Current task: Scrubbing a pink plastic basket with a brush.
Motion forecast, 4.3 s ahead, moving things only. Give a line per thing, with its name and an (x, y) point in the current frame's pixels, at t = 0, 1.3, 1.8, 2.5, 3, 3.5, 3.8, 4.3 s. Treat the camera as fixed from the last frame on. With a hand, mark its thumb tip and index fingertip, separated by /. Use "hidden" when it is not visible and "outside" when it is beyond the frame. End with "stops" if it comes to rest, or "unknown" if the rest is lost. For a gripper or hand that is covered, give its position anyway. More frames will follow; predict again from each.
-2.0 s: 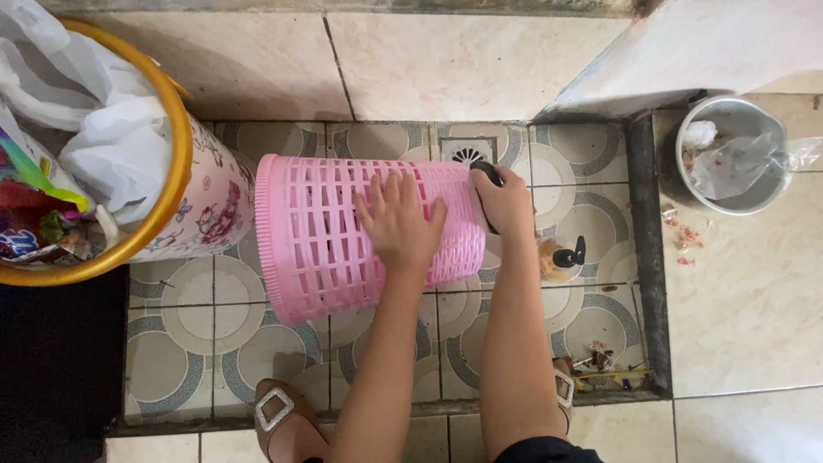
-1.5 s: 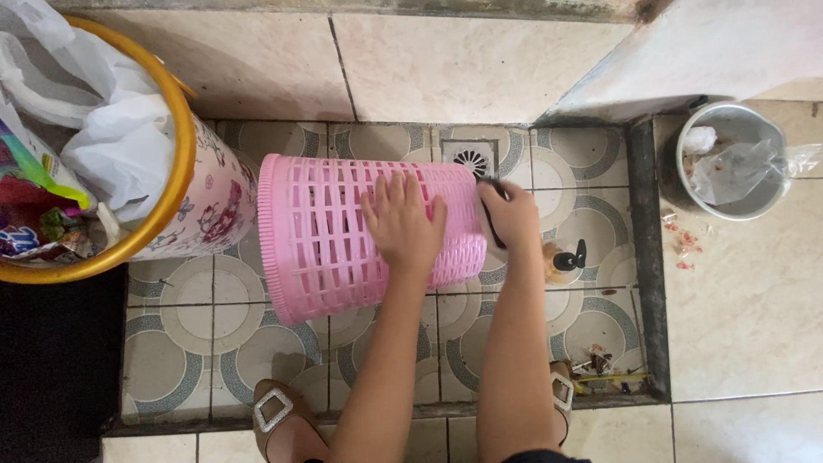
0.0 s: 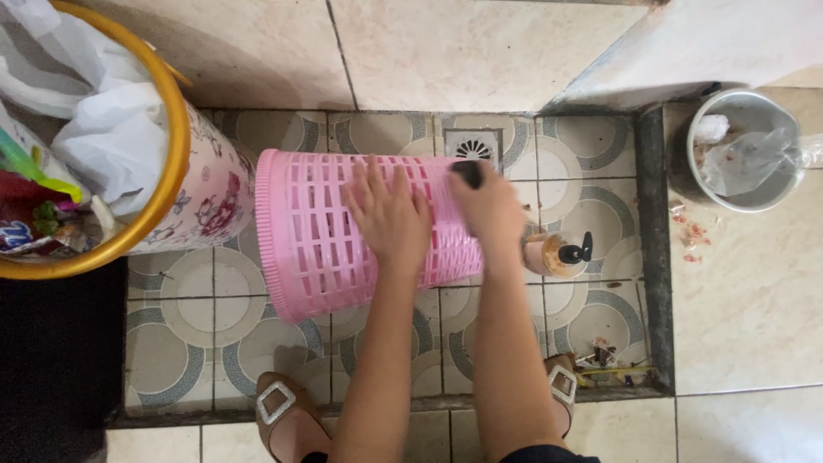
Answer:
pink plastic basket: (369, 230) (363, 224) (366, 212) (370, 201) (367, 197) (363, 190) stops
black scrub brush: (473, 190) (437, 191) (446, 196) (493, 191) (490, 191) (486, 191) (452, 200) (441, 199)
left hand: (415, 188)/(394, 165) (408, 189)/(404, 187) (416, 195)/(413, 192) (406, 198)/(399, 190) (420, 204)/(405, 175) (426, 205)/(407, 175) (419, 201)/(405, 169) (410, 199)/(406, 169)
right hand: (444, 177)/(467, 169) (425, 185)/(445, 183) (426, 178)/(461, 160) (474, 171)/(509, 159) (471, 170)/(507, 157) (465, 173)/(505, 157) (430, 186)/(468, 163) (416, 186)/(457, 162)

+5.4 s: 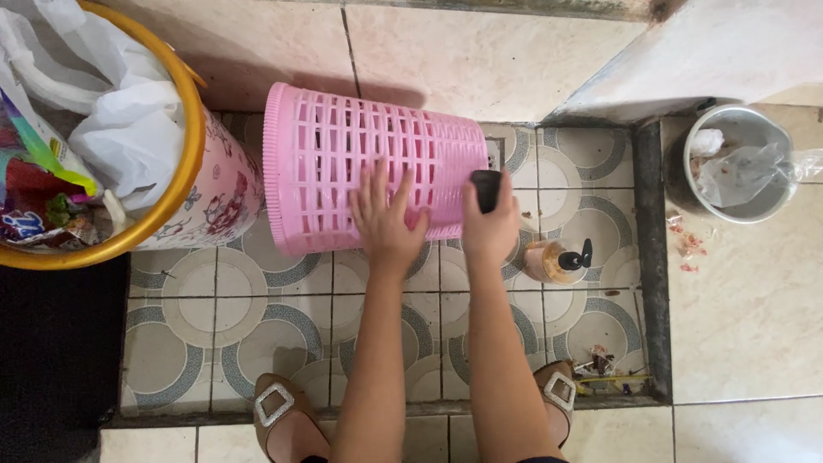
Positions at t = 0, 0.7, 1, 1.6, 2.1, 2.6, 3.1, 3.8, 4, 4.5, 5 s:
pink plastic basket: (370, 171) (374, 173) (375, 172) (375, 182) (376, 183) (373, 183) (373, 189) stops
black scrub brush: (486, 201) (467, 201) (475, 198) (484, 192) (475, 195) (428, 195) (395, 204) (459, 193) (464, 197) (484, 193) (471, 193)
left hand: (428, 208)/(410, 167) (407, 199)/(400, 175) (397, 197)/(395, 176) (394, 205)/(394, 202) (353, 194)/(326, 168) (333, 192)/(321, 180) (348, 192)/(322, 198) (368, 190)/(346, 163) (389, 192)/(350, 162) (393, 195)/(351, 169) (394, 196)/(350, 170)
right hand: (464, 189)/(502, 171) (451, 186)/(490, 174) (450, 185)/(486, 169) (462, 177)/(496, 165) (456, 178)/(491, 164) (407, 183)/(445, 162) (371, 193)/(409, 164) (439, 181)/(472, 165) (446, 183)/(480, 167) (468, 176)/(501, 162) (452, 177)/(485, 162)

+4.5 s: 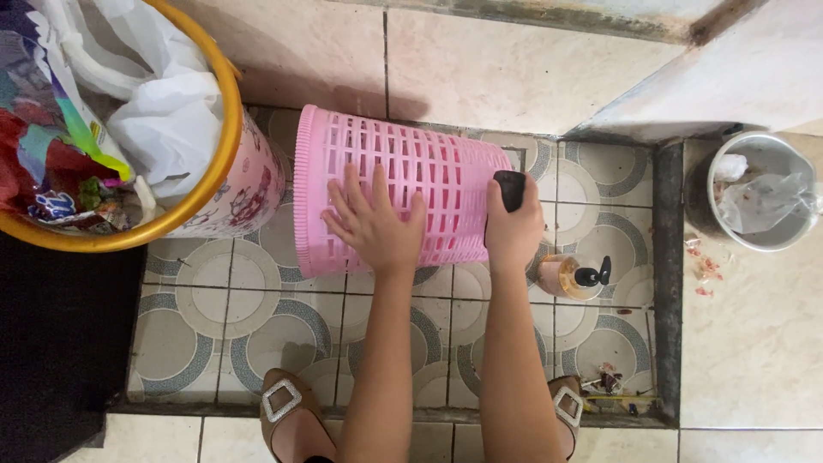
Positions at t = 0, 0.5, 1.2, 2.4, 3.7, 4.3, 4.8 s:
left hand: (416, 197)/(376, 168) (417, 198)/(376, 169) (452, 212)/(409, 170) (461, 213)/(414, 166) (461, 212)/(415, 171) (461, 212)/(424, 166) (460, 213)/(422, 168)
right hand: (493, 183)/(527, 171) (479, 183)/(512, 170) stops

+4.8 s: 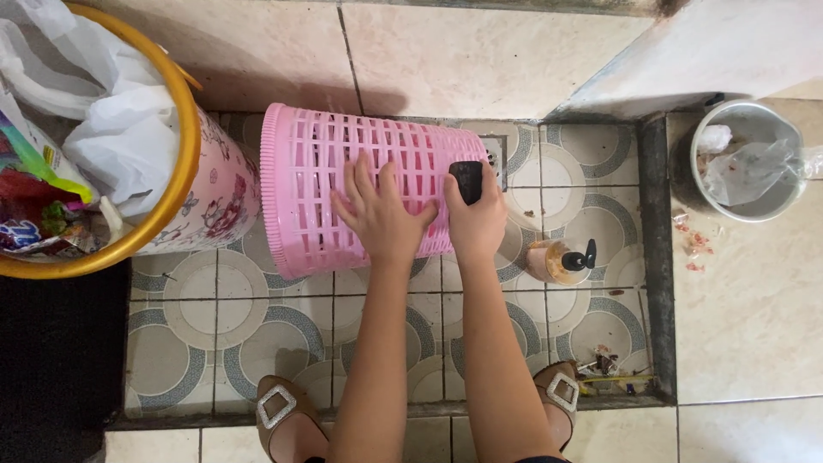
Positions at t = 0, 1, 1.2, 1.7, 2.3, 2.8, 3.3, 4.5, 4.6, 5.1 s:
left hand: (434, 207)/(391, 164) (436, 223)/(411, 157) (434, 220)/(412, 158) (434, 216)/(413, 161) (432, 215)/(415, 163) (434, 212)/(419, 162) (435, 216)/(420, 164) (438, 229)/(424, 165) (438, 231)/(425, 166) (434, 218)/(423, 167)

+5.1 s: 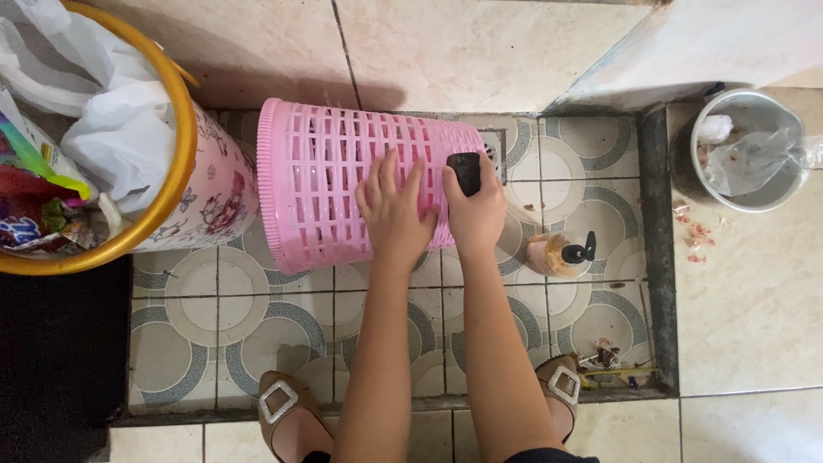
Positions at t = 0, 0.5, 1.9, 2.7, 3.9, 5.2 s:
pink plastic basket: (366, 185) (367, 185) (367, 206) (371, 210) (371, 230) (377, 185)
black scrub brush: (465, 185) (467, 185) (482, 195) (476, 196) (467, 205) (480, 210)
left hand: (431, 211)/(419, 160) (434, 207)/(419, 158) (437, 200)/(403, 170) (423, 195)/(417, 182) (381, 191)/(331, 164) (311, 196)/(277, 206)
right hand: (446, 169)/(482, 151) (446, 170)/(483, 152) (466, 173)/(495, 165) (461, 176)/(487, 163) (449, 185)/(475, 172) (475, 180)/(489, 182)

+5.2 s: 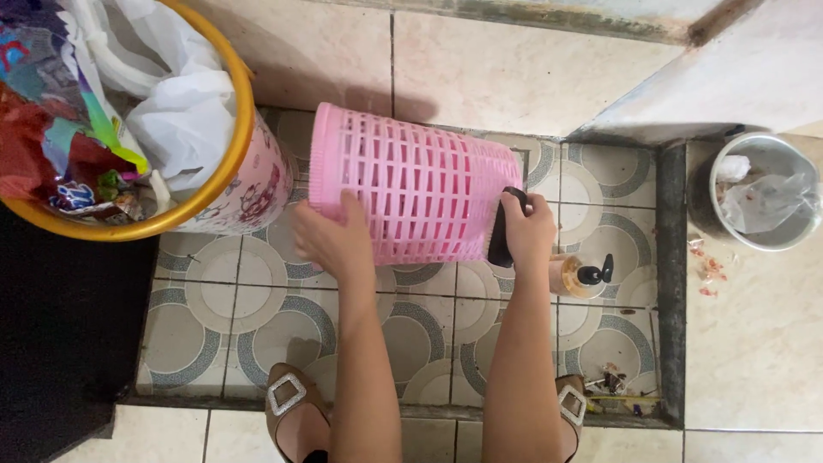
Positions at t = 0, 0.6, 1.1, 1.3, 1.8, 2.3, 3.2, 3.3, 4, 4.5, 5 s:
pink plastic basket: (411, 190) (404, 191) (400, 204) (396, 212) (389, 220) stops
black scrub brush: (507, 225) (509, 229) (510, 222) (513, 219) (506, 213) (477, 214) (475, 217) (454, 220) (504, 222) (466, 226) (457, 234)
left hand: (349, 195)/(315, 202) (437, 178)/(425, 157) (439, 197)/(420, 180) (441, 204)/(417, 169) (449, 227)/(428, 194) (454, 239)/(435, 171) (440, 205)/(434, 180) (433, 195)/(433, 177) (424, 193)/(429, 173) stops
right hand: (506, 195)/(517, 199) (501, 203)/(519, 202) (506, 194)/(520, 194) (509, 193)/(525, 188) (492, 197)/(522, 188) (461, 201)/(491, 186) (462, 201)/(496, 190) (440, 210)/(476, 187) (492, 205)/(529, 193) (454, 215)/(491, 197) (448, 221)/(480, 198)

